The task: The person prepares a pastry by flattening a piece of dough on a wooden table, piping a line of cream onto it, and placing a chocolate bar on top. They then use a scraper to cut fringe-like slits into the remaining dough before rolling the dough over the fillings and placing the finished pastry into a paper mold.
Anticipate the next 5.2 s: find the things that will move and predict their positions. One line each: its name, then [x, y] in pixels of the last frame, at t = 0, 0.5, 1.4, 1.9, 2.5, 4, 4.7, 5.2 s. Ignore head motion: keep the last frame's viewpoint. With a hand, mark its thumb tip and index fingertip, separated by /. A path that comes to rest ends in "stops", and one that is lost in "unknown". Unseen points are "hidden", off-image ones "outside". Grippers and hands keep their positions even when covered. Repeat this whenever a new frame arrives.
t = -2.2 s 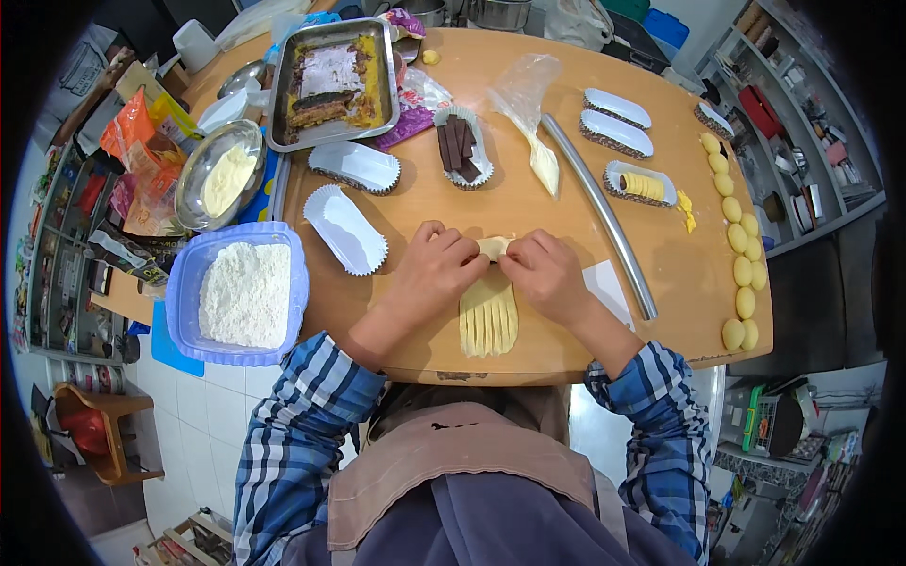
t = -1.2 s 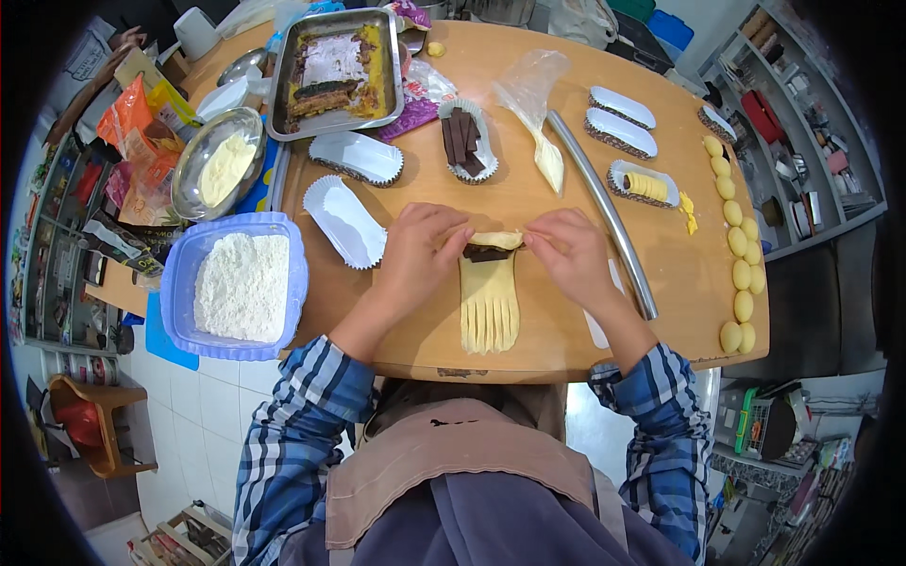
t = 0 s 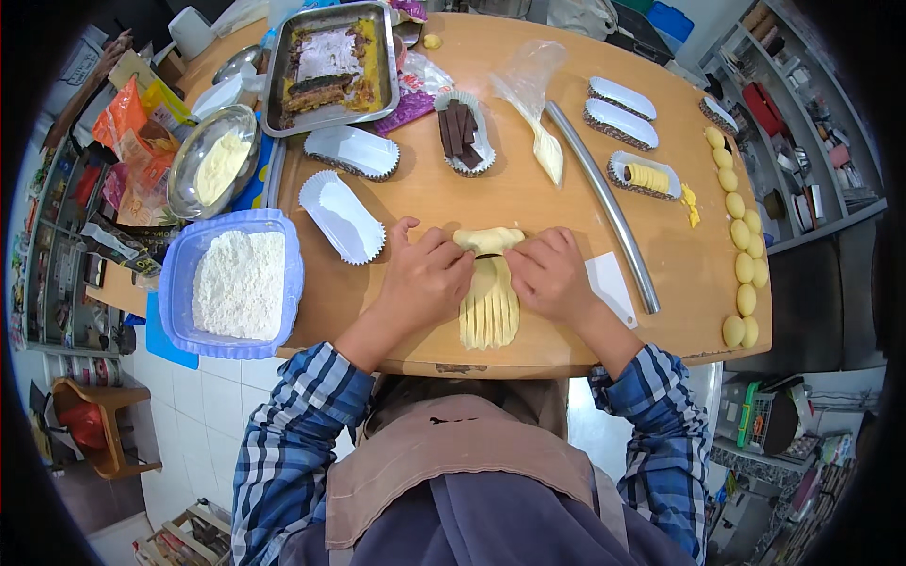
chocolate-filled pastry dough: [488, 283] [489, 283] [488, 283] [488, 284] [489, 286] [490, 299] [492, 310] [492, 316]
left hand: [465, 269]/[470, 259] [477, 255]/[468, 239] [470, 260]/[473, 244] [467, 263]/[469, 253] [457, 270]/[461, 267] [451, 301]/[461, 287] [459, 322]/[464, 300] [455, 327]/[461, 309]
right hand: [512, 270]/[512, 258] [498, 255]/[509, 236] [501, 261]/[512, 243] [514, 256]/[513, 244] [520, 265]/[515, 254] [530, 295]/[524, 286] [522, 314]/[522, 289] [521, 323]/[521, 304]

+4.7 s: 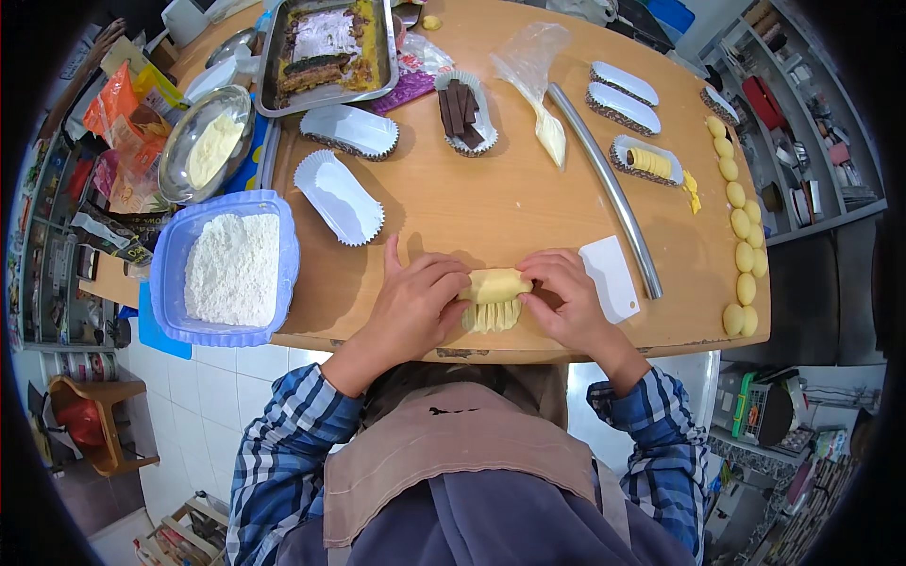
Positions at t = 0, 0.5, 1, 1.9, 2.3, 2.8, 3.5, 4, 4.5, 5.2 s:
chocolate-filled pastry dough: [494, 293] [494, 299] [495, 309] [500, 330] [507, 333] [506, 333] [499, 333] [498, 331] [498, 347] [528, 212]
oblong paper mold: [623, 109] [623, 109] [623, 109] [623, 109] [626, 105] [539, 195] [530, 232] stops
left hand: [460, 305]/[466, 282] [456, 310]/[463, 292] [453, 328]/[468, 302] [483, 354]/[493, 311] [484, 354]/[493, 317] [484, 356]/[493, 314] [484, 361]/[488, 308] [473, 354]/[474, 305] [468, 364]/[475, 336] [499, 231]/[507, 152]
right hand: [525, 297]/[525, 272] [523, 307]/[523, 287] [524, 326]/[521, 305] [576, 258]/[577, 227] [623, 128]/[618, 126] [540, 236]/[540, 230] [527, 355]/[527, 318] [518, 357]/[519, 310] [511, 369]/[521, 331] [546, 235]/[551, 182]

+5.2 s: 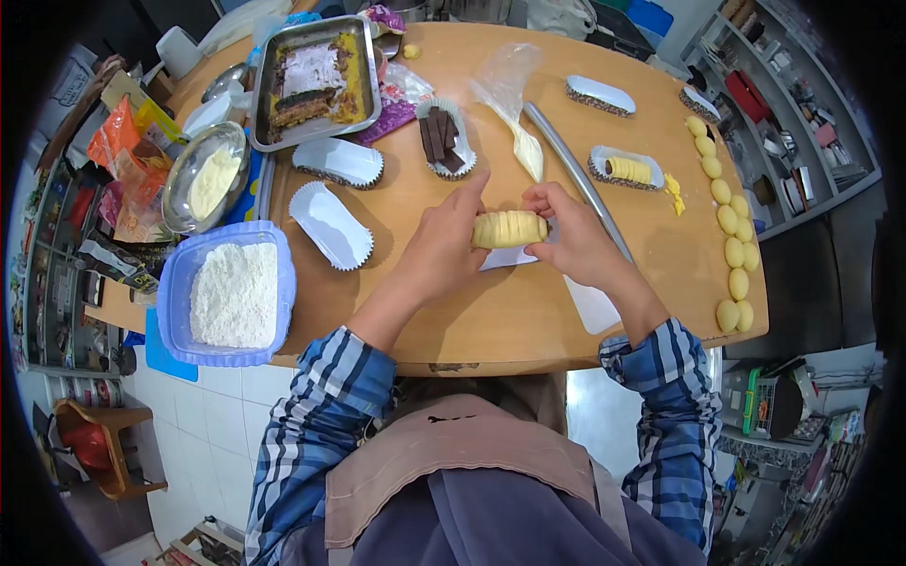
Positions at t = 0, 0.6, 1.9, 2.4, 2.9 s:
chocolate-filled pastry dough: [508, 229] [512, 251] [512, 261] [596, 346] [606, 433]
oblong paper mold: [507, 252] [507, 252] [515, 259] [611, 347] [614, 435]
left hand: [482, 250]/[484, 174] [487, 278]/[506, 206] [453, 265]/[449, 260] [542, 317]/[545, 307] [594, 408]/[595, 401]
right hand: [528, 250]/[528, 199] [531, 261]/[523, 227] [560, 244]/[562, 240] [651, 366]/[649, 357] [622, 458]/[623, 453]

